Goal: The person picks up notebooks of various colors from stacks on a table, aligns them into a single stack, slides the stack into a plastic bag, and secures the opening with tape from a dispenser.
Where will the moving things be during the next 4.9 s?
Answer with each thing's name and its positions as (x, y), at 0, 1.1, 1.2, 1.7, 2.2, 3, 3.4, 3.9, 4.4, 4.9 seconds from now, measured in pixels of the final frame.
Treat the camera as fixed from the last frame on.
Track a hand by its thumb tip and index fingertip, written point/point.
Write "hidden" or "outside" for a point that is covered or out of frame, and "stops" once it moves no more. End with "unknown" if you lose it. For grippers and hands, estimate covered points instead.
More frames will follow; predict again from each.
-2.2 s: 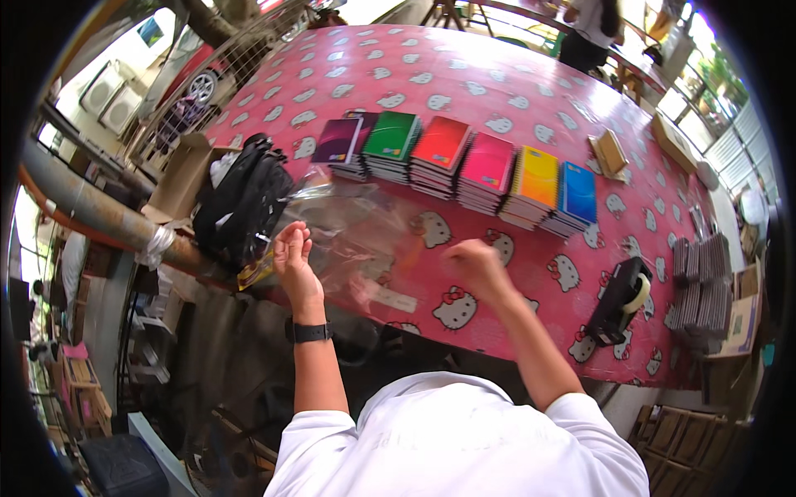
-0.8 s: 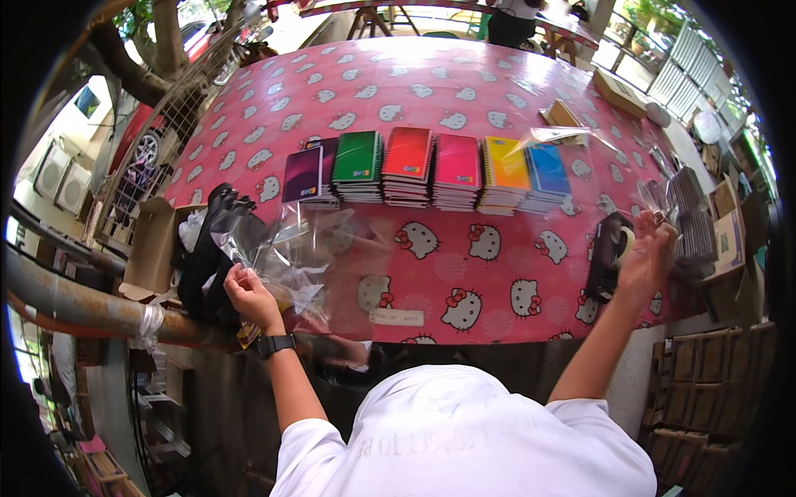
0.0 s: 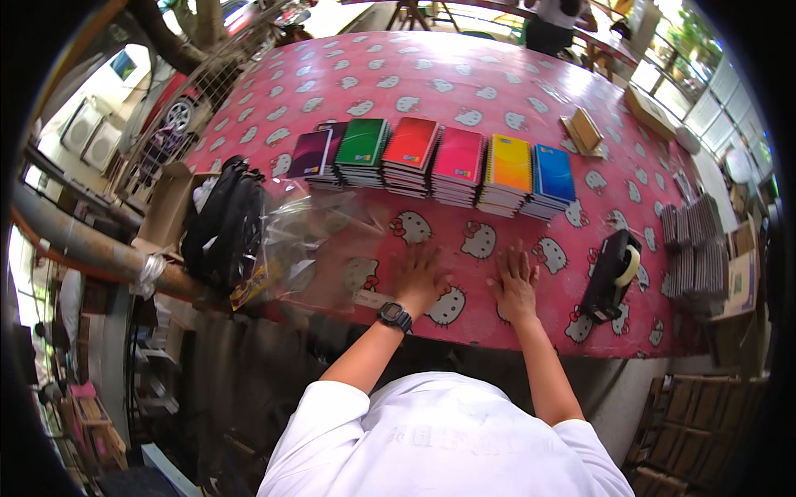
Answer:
purple spiral notebook: (310, 153) (294, 232) (304, 228) (356, 234) (379, 236) hidden hidden hidden hidden hidden
green spiral notebook: (361, 142) (365, 133) (356, 141) (367, 139) (400, 214) (463, 267) (464, 269) (477, 273) (479, 268) (484, 268)
red spiral notebook: (410, 142) (410, 142) (410, 142) (410, 142) (410, 142) (407, 139) (408, 147) (448, 262) (452, 265) (456, 265)
left hand: (446, 277)/(438, 246) (297, 235)/(285, 222) (302, 237)/(299, 226) (343, 242)/(345, 227) (374, 220)/(379, 214) (452, 260)/(450, 248) (453, 261)/(451, 247) (451, 257)/(449, 244) (450, 254)/(448, 250) (453, 250)/(450, 250)
right hand: (491, 281)/(504, 253) (355, 168)/(348, 143) (341, 183)/(333, 164) (351, 143)/(346, 140) (424, 222)/(439, 218) (412, 156)/(418, 151) (414, 170)/(411, 160) (453, 234)/(454, 219) (464, 180)/(465, 168) (472, 181)/(463, 170)

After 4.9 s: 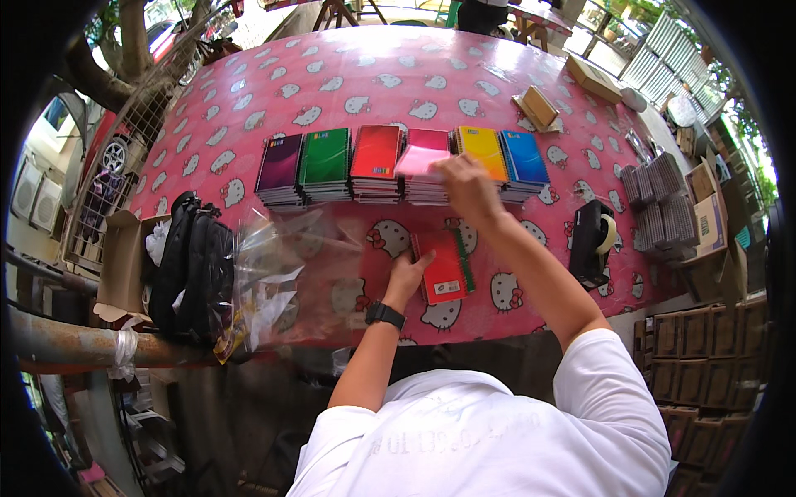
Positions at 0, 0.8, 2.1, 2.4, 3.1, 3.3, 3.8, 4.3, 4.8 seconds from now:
clear plastic wrapping sheet: (454, 286) (454, 286) (454, 286) (454, 286) (454, 286) (454, 286) (454, 286) (454, 286) (482, 258)
pink spiral notebook: (423, 154) (436, 266) hidden hidden hidden hidden hidden hidden hidden
yellow spiral notebook: (481, 152) (471, 146) (459, 298) hidden hidden hidden hidden hidden hidden
blue-covered spiral notebook bundle: (524, 157) (524, 157) (434, 262) (427, 270) (477, 263) (473, 259) (470, 270) (473, 255) (469, 253)
left hand: (432, 250)/(425, 249) (434, 257)/(425, 255) (428, 251)/(424, 247) (423, 263)/(415, 260) (469, 291)/(454, 233) (467, 288)/(448, 232) (459, 294)/(449, 245) (467, 262)/(448, 238) (464, 242)/(427, 245)
right hand: (445, 178)/(435, 169) (466, 177)/(452, 166) (461, 276)/(458, 264) (479, 273)/(493, 244) (475, 292)/(479, 236) (472, 288)/(482, 232) (464, 299)/(474, 244) (474, 268)/(475, 242) (519, 262)/(526, 254)

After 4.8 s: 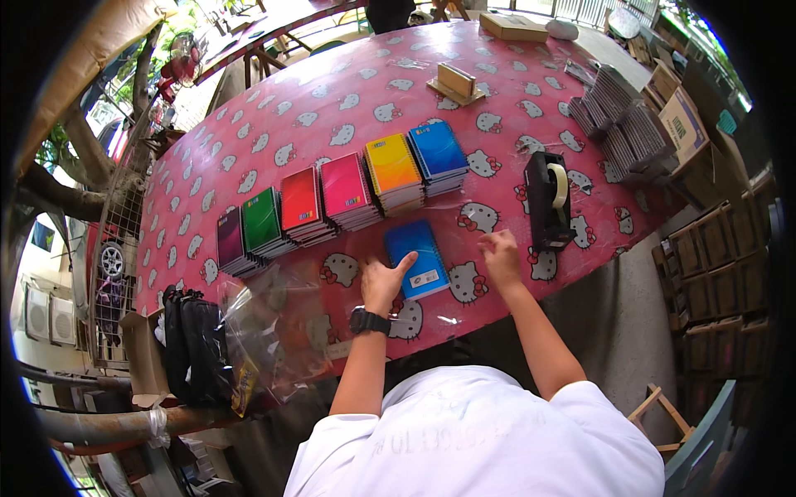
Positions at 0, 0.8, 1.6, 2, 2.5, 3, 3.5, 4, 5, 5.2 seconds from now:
clear plastic wrapping sheet: (442, 255) (409, 262) (408, 269) (401, 269) (402, 271) (413, 265) (413, 273) (412, 270) (416, 271) (419, 272)
blue-covered spiral notebook bundle: (417, 258) (407, 261) (402, 266) (400, 266) (403, 265) (403, 265) (406, 266) (403, 264) (409, 267) (411, 267)
left hand: (411, 250)/(384, 262) (417, 264)/(387, 247) (385, 267)/(390, 263) (361, 288)/(335, 271) (407, 274)/(347, 245) (378, 239)/(374, 218) (402, 282)/(382, 251) (423, 284)/(411, 245) stops
right hand: (478, 247)/(483, 235) (428, 257)/(422, 236) (412, 281)/(406, 248) (412, 278)/(401, 245) (389, 265)/(405, 261) (411, 255)/(413, 254) (432, 294)/(413, 241) (417, 301)/(411, 225) (488, 259)/(494, 251) (409, 260)/(426, 237)

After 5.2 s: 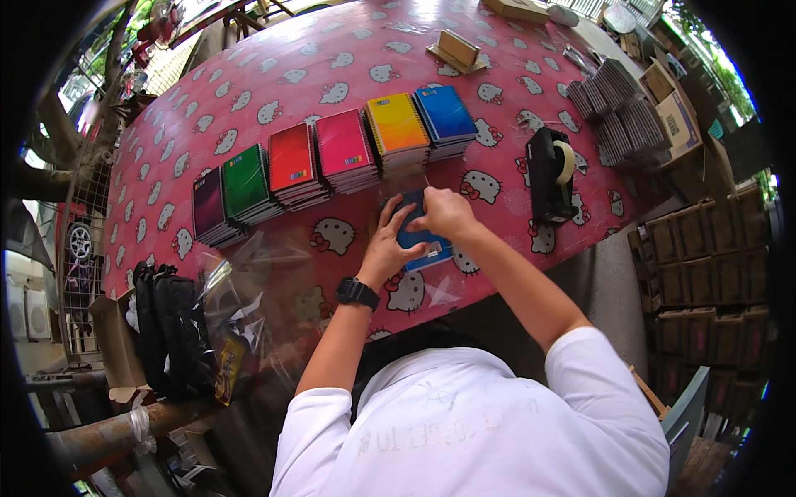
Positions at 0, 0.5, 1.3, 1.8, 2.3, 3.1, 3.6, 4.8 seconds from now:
clear plastic wrapping sheet: (423, 239) (413, 227) stops
left hand: (427, 248)/(415, 204) (388, 268)/(377, 220) (402, 255)/(399, 250) (393, 262)/(399, 250) (380, 269)/(393, 230) (392, 277)/(412, 230) (397, 278)/(416, 233) (410, 258)/(408, 221)
right hand: (413, 226)/(431, 202) (451, 259)/(446, 216) (452, 251)/(439, 227) (449, 249)/(424, 235) (442, 268)/(402, 253) (409, 198)/(401, 188) (568, 198)/(569, 204) (434, 251)/(434, 239)

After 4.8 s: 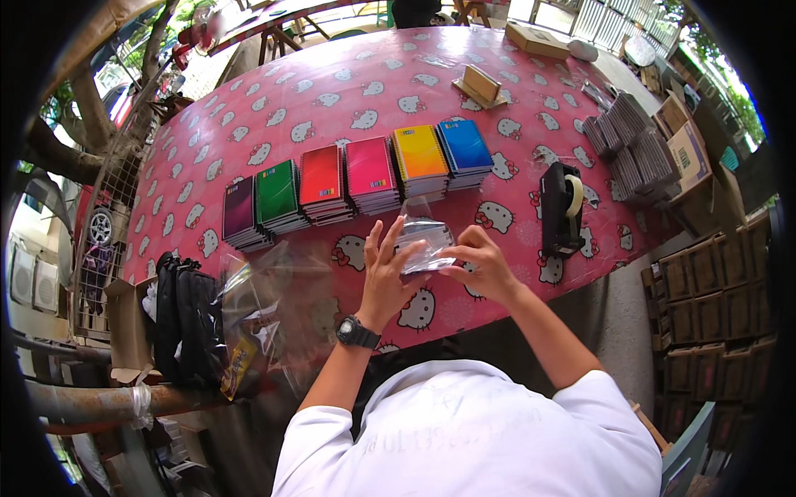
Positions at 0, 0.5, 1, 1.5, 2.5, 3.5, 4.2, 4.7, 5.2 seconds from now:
clear plastic wrapping sheet: (424, 244) (420, 242) (429, 258) (416, 263) (418, 263) (431, 253) (409, 259) (404, 247) (405, 246)
blue-covered spiral notebook bundle: (424, 247) (420, 247) (429, 258) (416, 263) (418, 263) (431, 255) (409, 261) (406, 252) (406, 252)
left hand: (423, 278)/(423, 241) (423, 278)/(389, 221) (419, 256)/(417, 232) (430, 299)/(426, 258) (433, 297)/(434, 256) (418, 291)/(391, 224) (413, 296)/(366, 229) (381, 272)/(380, 249) (380, 298)/(410, 260)
right hand: (445, 271)/(446, 260) (442, 215)/(425, 201) (422, 268)/(433, 238) (461, 223)/(457, 222) (457, 239)/(460, 242) (449, 281)/(451, 222) (430, 277)/(420, 228) (453, 269)/(429, 258) (452, 289)/(410, 274)

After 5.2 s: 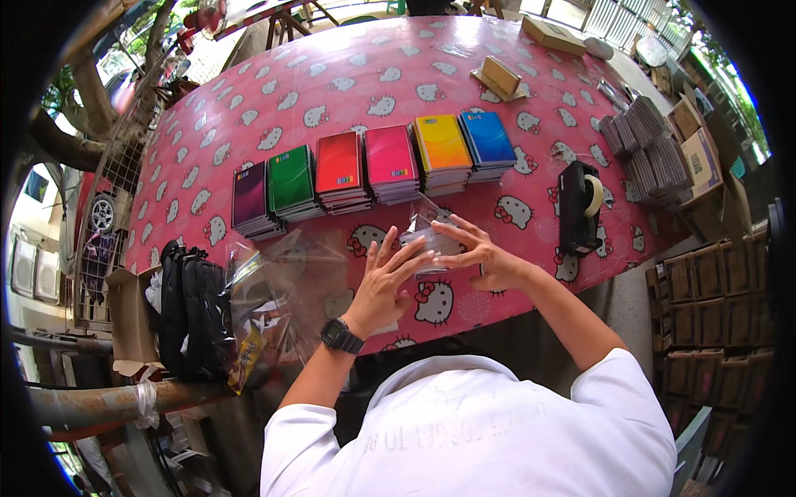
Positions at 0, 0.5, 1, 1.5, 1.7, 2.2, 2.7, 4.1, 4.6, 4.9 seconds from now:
clear plastic wrapping sheet: (429, 239) (439, 239) (435, 240) (433, 239) (436, 241) (436, 243) (430, 249) (423, 263) (426, 261) (430, 259)
blue-covered spiral notebook bundle: (429, 245) (438, 243) (436, 244) (433, 243) (436, 245) (436, 247) (430, 252) (423, 263) (426, 261) (430, 259)
left hand: (400, 291)/(434, 253) (410, 285)/(449, 251) (408, 283)/(447, 251) (413, 297)/(449, 256) (415, 304)/(449, 264) (413, 225)/(411, 214) (427, 263)/(420, 222) (435, 305)/(437, 264) (436, 305)/(443, 263) (440, 310)/(449, 262)
right hand: (473, 284)/(434, 268) (607, 234)/(608, 238) (565, 258)/(564, 261) (436, 249)/(458, 225) (447, 250)/(472, 221) (456, 246)/(451, 222) (438, 248)/(428, 225) (497, 228)/(492, 223) (592, 245)/(591, 245) (489, 238)/(489, 244)

